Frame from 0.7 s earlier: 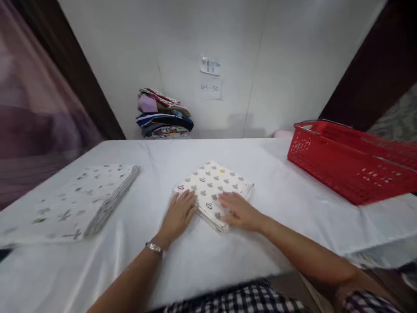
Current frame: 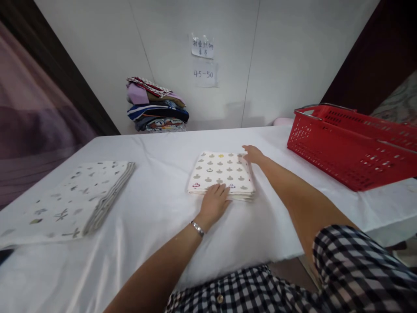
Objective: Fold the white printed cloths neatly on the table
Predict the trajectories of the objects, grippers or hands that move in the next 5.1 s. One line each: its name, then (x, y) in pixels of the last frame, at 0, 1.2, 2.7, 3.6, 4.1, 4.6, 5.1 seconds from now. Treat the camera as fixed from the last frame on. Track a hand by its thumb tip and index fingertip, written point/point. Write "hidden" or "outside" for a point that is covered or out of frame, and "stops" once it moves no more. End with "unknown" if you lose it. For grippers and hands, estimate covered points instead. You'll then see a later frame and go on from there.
left hand: (228, 199)/(229, 190) (197, 190)/(201, 190) (203, 192)/(206, 188) (223, 195)/(224, 194) (228, 193)/(230, 191) (229, 195)/(230, 196) (237, 197)/(237, 198)
right hand: (241, 157)/(239, 146) (235, 191)/(229, 190) (237, 195)/(232, 190) (238, 191)/(233, 186) (242, 193)/(233, 185) (253, 179)/(254, 172) (243, 172)/(249, 167)

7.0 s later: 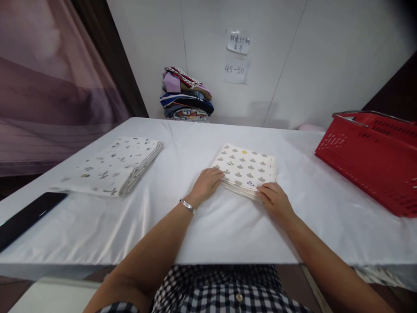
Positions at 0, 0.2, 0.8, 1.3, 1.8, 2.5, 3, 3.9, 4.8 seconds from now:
folded white cloth with boat print: (244, 170) (244, 170) (244, 169) (245, 170) (245, 170) (245, 170) (244, 170) (244, 172) (233, 174)
left hand: (222, 180)/(226, 176) (220, 178)/(224, 176) (213, 180)/(220, 177) (210, 179)/(214, 176) (210, 176)/(215, 176) (215, 177)/(218, 178) (218, 181)/(222, 178) (224, 185)/(229, 179) (208, 163)/(203, 155)
right hand: (261, 193)/(255, 190) (261, 194)/(254, 192) (257, 194)/(253, 194) (237, 186)/(232, 186) (238, 186)/(233, 187) (238, 186)/(233, 187) (244, 190)/(236, 186) (266, 201)/(261, 193) (259, 198)/(258, 187)

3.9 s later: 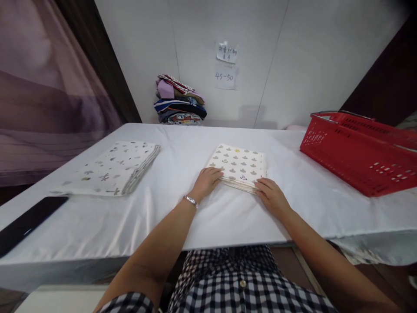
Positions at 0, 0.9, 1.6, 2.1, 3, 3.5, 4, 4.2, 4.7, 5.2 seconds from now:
folded white cloth with boat print: (237, 167) (228, 170) stops
left hand: (220, 180)/(225, 175) (205, 162)/(199, 155) (244, 192)/(241, 181) (238, 183)/(236, 190) (237, 182)/(236, 190) (238, 167)/(236, 163) (236, 167)/(233, 163) (233, 163)/(230, 159) (231, 164)/(229, 159) (236, 163)/(231, 156)
right hand: (258, 191)/(253, 185) (252, 189)/(251, 180) (261, 164)/(257, 160) (261, 165)/(256, 162) (255, 174)/(249, 170) (254, 174)/(248, 172) (255, 175)/(248, 173) (255, 177)/(248, 175) (255, 175)/(248, 176) (251, 177)/(246, 178)

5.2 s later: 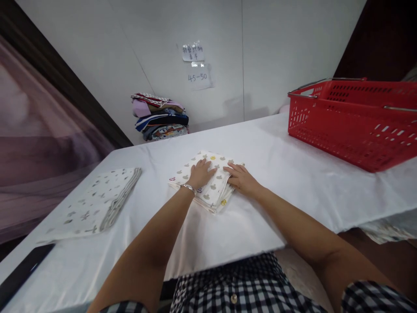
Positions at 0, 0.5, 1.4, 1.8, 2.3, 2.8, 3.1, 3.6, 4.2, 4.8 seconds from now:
left hand: (216, 169)/(211, 163) (217, 169)/(213, 164) (218, 175)/(216, 166) (219, 173)/(216, 167) (215, 178)/(215, 175) (216, 202)/(219, 201) (221, 197)/(219, 197) (218, 193)/(219, 194) (220, 192)/(221, 195) (223, 192)/(221, 196)
right hand: (231, 182)/(227, 184) (230, 185)/(226, 186) (225, 193)/(223, 196) (227, 194)/(224, 198) (227, 198)/(224, 197) (228, 191)/(227, 193) (244, 164)/(241, 163) (240, 166)/(237, 163) (240, 169)/(234, 166) (242, 169)/(236, 169)

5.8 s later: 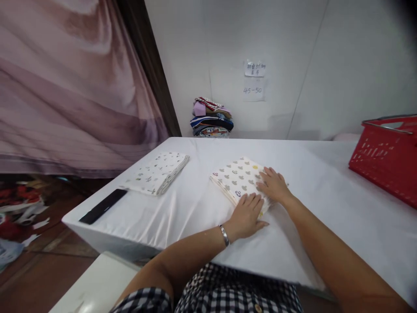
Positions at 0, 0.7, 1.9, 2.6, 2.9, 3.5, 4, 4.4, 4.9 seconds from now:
folded white cloth with boat print: (244, 184) (248, 188) (257, 182) (242, 181) stops
left hand: (270, 226)/(266, 202) (218, 182)/(217, 170) (245, 167)/(243, 161) (229, 166)/(221, 162) (227, 170)/(222, 164) (231, 194)/(233, 194) stops
right hand: (258, 183)/(257, 175) (263, 176)/(269, 172) (250, 167)/(252, 161) (253, 182)/(256, 175) (253, 180)/(256, 174) (253, 198)/(249, 195) (254, 201)/(250, 196) stops

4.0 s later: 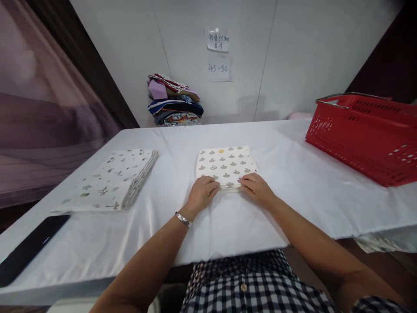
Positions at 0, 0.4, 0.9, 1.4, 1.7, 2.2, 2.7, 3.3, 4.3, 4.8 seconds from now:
left hand: (219, 188)/(220, 186) (219, 187)/(220, 187) (219, 188)/(219, 186) (204, 190)/(206, 185) (200, 191)/(204, 187) (225, 181)/(222, 170) (225, 182)/(222, 172) (217, 170)/(214, 162) (213, 169)/(212, 163) (214, 171)/(212, 164)
right hand: (242, 187)/(237, 183) (242, 185)/(236, 182) (244, 184)/(238, 183) (253, 185)/(248, 181) (254, 185)/(249, 182) (225, 169)/(224, 157) (233, 160)/(238, 152) (255, 149)/(253, 152) (249, 153)/(251, 157) (248, 148)/(251, 153)

